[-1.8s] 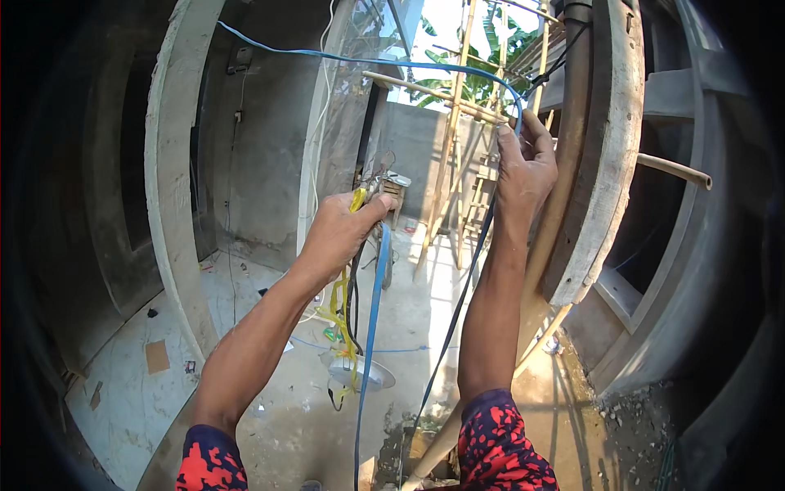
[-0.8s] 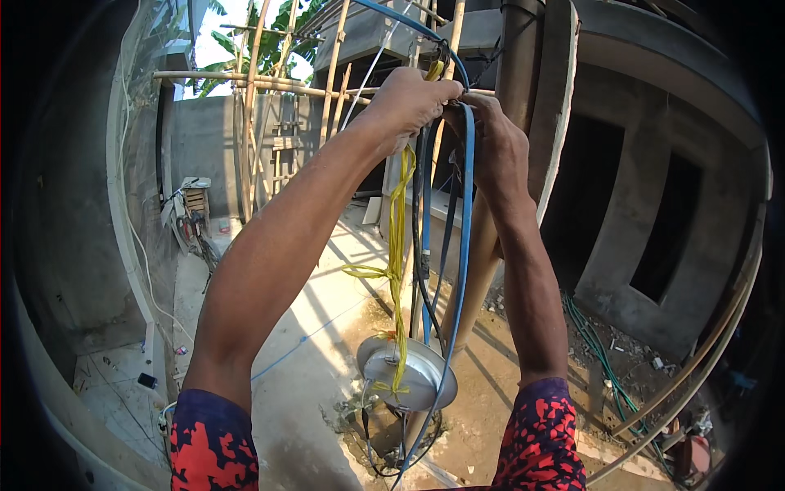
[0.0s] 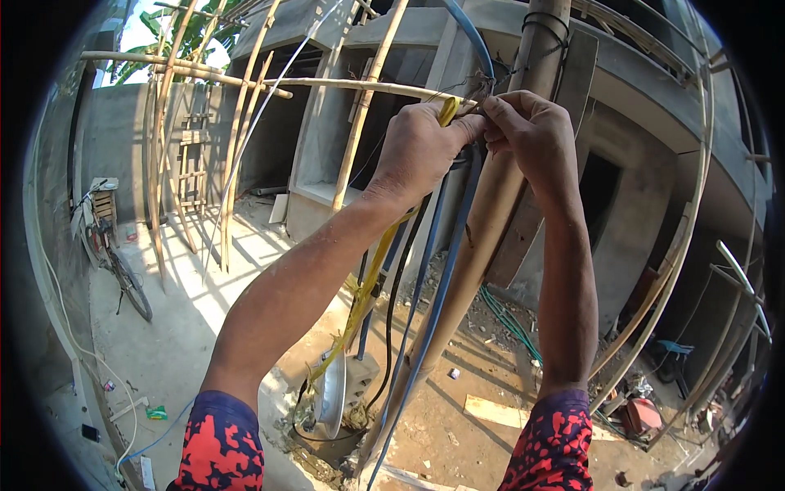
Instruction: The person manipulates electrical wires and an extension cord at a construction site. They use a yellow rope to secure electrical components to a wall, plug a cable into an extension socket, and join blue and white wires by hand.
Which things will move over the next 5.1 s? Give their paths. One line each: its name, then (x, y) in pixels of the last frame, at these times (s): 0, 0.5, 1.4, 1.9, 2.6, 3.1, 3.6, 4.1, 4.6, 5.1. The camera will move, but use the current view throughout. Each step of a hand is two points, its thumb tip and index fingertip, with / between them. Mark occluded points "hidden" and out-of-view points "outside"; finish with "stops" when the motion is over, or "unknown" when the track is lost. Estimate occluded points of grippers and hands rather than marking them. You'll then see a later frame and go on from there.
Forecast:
round lamp with yellow rope and wire bundle: (352, 325) (372, 324) (342, 303) (364, 312) (350, 308) (377, 316) (393, 314) (383, 307) stops
long flat blue cable: (469, 196) (477, 219) (449, 207) (448, 208) (468, 225) (478, 211) (484, 210) (477, 208) (474, 200) (474, 200)
left hand: (483, 117)/(473, 130) (499, 123)/(481, 139) (474, 120)/(466, 126) (476, 125)/(467, 132) (481, 148)/(477, 158) (496, 104)/(497, 119) (507, 106)/(500, 124) (503, 108)/(507, 120) stops
right hand: (490, 98)/(488, 107) (495, 101)/(487, 109) (493, 108)/(500, 109) (488, 140)/(488, 137) (491, 123)/(492, 139) (509, 129)/(512, 125) (529, 124)/(532, 117) (516, 141)/(513, 140) (532, 127)/(537, 131) (526, 143)/(529, 151)

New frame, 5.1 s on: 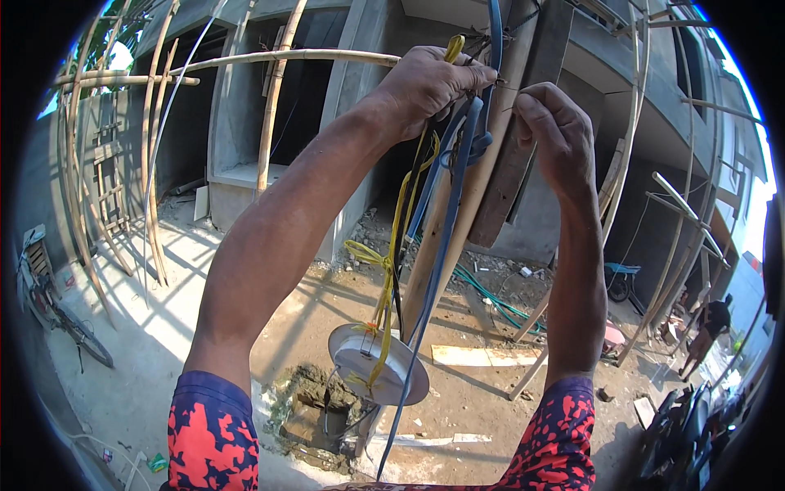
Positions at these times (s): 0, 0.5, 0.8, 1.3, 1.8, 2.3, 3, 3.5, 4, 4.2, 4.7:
left hand: (494, 74)/(490, 85) (492, 72)/(486, 84) (500, 71)/(494, 85) (500, 69)/(498, 80) (500, 79)/(496, 88) (484, 77)/(478, 85) (500, 79)/(494, 89) (490, 80)/(480, 89) (493, 79)/(483, 90) (490, 79)/(479, 90) (489, 73)/(474, 91)
right hand: (516, 105)/(514, 111) (523, 116)/(528, 108) (502, 88)/(509, 68) (511, 77)/(508, 81) (514, 106)/(522, 90) (494, 98)/(485, 100) (512, 91)/(501, 100) (511, 87)/(501, 87) (515, 78)/(497, 82) (508, 89)/(501, 89) (496, 99)/(505, 90)

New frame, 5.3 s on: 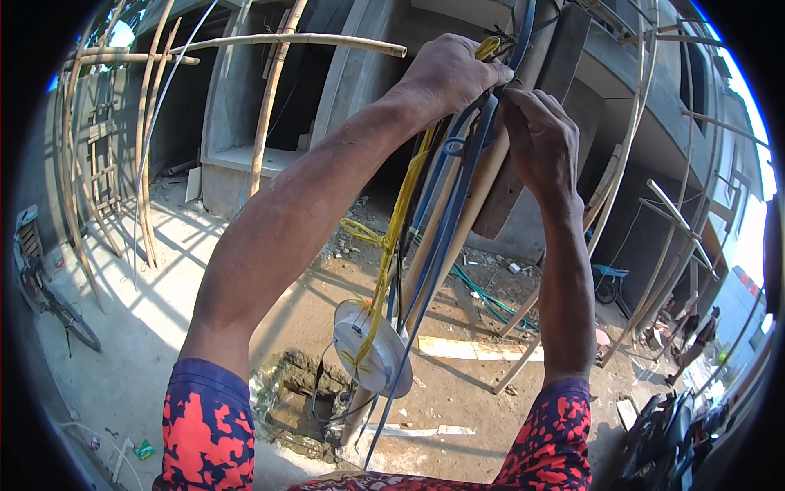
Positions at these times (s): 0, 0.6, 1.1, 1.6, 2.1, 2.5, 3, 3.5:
round lamp with yellow rope and wire bundle: (381, 286) (385, 286) (385, 284) (378, 287) (283, 343) (254, 471) outside outside
long flat blue cable: (471, 166) (481, 159) (479, 156) (537, 171) (442, 351) (382, 392) hidden hidden
left hand: (506, 75)/(494, 85) (516, 70)/(499, 83) (513, 75)/(503, 86) (486, 92)/(482, 100) (327, 292)/(331, 289) (265, 433)/(258, 414) outside unknown
right hand: (511, 102)/(511, 95) (536, 78)/(538, 75) (529, 67)/(522, 67) (564, 85)/(563, 81) (554, 179)/(531, 166) (407, 277)/(385, 267) outside unknown

